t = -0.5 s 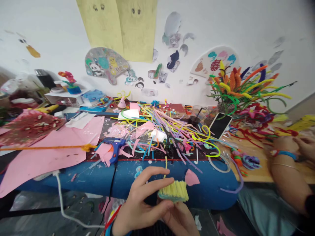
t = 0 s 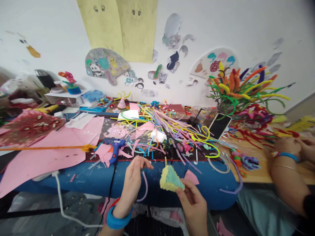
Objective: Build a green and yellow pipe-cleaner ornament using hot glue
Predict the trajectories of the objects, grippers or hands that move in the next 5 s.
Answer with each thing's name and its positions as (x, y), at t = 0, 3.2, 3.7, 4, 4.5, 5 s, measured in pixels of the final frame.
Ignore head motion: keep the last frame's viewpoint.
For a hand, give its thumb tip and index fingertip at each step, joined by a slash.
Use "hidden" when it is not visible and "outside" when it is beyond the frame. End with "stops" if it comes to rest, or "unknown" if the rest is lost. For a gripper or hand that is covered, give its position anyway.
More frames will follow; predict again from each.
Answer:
green and yellow wedge-shaped ornament: (171, 180) (176, 162) stops
mint green pipe cleaner: hidden hidden hidden hidden (178, 131) (167, 121)
right hand: (176, 188)/(177, 184) (167, 123)/(167, 119) (169, 127)/(169, 124) (172, 130)/(172, 127) (184, 129)/(183, 131) (177, 121)/(174, 123)

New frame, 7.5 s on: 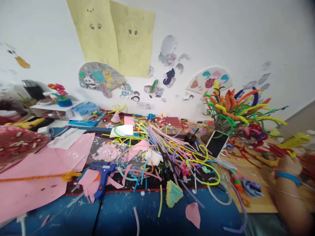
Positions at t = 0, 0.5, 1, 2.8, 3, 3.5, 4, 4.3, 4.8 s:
mint green pipe cleaner: hidden hidden hidden hidden hidden (151, 130) (186, 62) (154, 118) (161, 177)
pale yellow pipe cleaner: hidden hidden hidden hidden hidden (155, 129) (170, 86) (163, 174) (155, 190)

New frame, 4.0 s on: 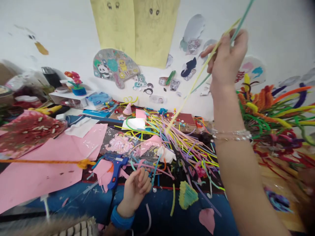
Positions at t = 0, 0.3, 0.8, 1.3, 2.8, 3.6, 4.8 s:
mint green pipe cleaner: (230, 42) (184, 113) (184, 180) (179, 227) outside (172, 233) outside
pale yellow pipe cleaner: (199, 75) (195, 181) (178, 194) (178, 209) (164, 204) (164, 218) outside
left hand: (142, 168)/(139, 181) (147, 172)/(152, 183) (176, 196)/(181, 207) (183, 213)/(174, 231) (164, 204)/(170, 216) (163, 210)/(170, 226) outside
right hand: (215, 38)/(197, 51) (175, 123)/(178, 130) (201, 191)/(186, 182) (183, 225)/(173, 207) (178, 197)/(171, 195) (172, 202)/(166, 214) outside

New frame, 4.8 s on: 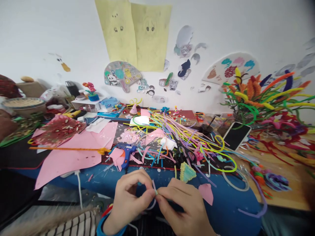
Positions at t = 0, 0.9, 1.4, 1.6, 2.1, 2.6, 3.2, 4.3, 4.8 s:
mint green pipe cleaner: (157, 193) (159, 192) (174, 231) (176, 231) (175, 231) outside hidden (165, 196) outside
pale yellow pipe cleaner: (156, 191) (158, 191) (164, 230) (162, 231) (161, 233) outside (208, 223) (157, 196) outside
left hand: (155, 186)/(151, 194) (157, 185)/(153, 195) (158, 210)/(160, 210) (156, 213)/(159, 216) (158, 210)/(164, 210) (153, 223)/(159, 227) (158, 193)/(158, 196) (158, 195)/(156, 196) (158, 216)/(158, 218)
right hand: (161, 195)/(156, 203) (163, 195)/(157, 200) (158, 211)/(157, 222) (155, 211)/(157, 221) (156, 212)/(156, 221) (157, 226)/(155, 228) (160, 196)/(156, 201) (157, 196)/(156, 198) (154, 229)/(152, 229)

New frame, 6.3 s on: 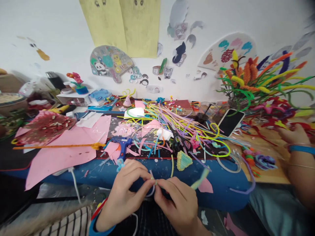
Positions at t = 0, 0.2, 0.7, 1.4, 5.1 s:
mint green pipe cleaner: (201, 180) (157, 198) (169, 184) (154, 199) (203, 235)
pale yellow pipe cleaner: (195, 186) (154, 196) (155, 172) (164, 218) outside
left hand: (152, 177)/(150, 183) (156, 202)/(159, 198) (157, 171)/(153, 178) (156, 199)/(157, 201) outside
right hand: (160, 186)/(155, 187) (152, 202)/(154, 207) (160, 179)/(156, 180) (152, 204)/(152, 206) outside

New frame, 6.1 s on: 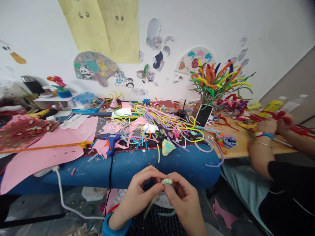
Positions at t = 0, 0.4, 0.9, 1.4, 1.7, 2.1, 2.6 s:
mint green pipe cleaner: (167, 197) (170, 198) (170, 178) (163, 210) (149, 209) (137, 198) (134, 198)
pale yellow pipe cleaner: (154, 200) (120, 193) (135, 160) (139, 161) (132, 161) stops
left hand: (165, 183)/(167, 180) (161, 180)/(163, 183) (166, 181)/(173, 184) (164, 200)/(170, 200) (159, 198)/(164, 191) (157, 189)/(158, 185) (152, 197)/(159, 198)
right hand: (164, 182)/(163, 186) (165, 181)/(163, 182) (170, 175)/(169, 183) (170, 194)/(167, 201) (162, 194)/(162, 198) (157, 188)/(158, 193) (155, 196)/(151, 206)

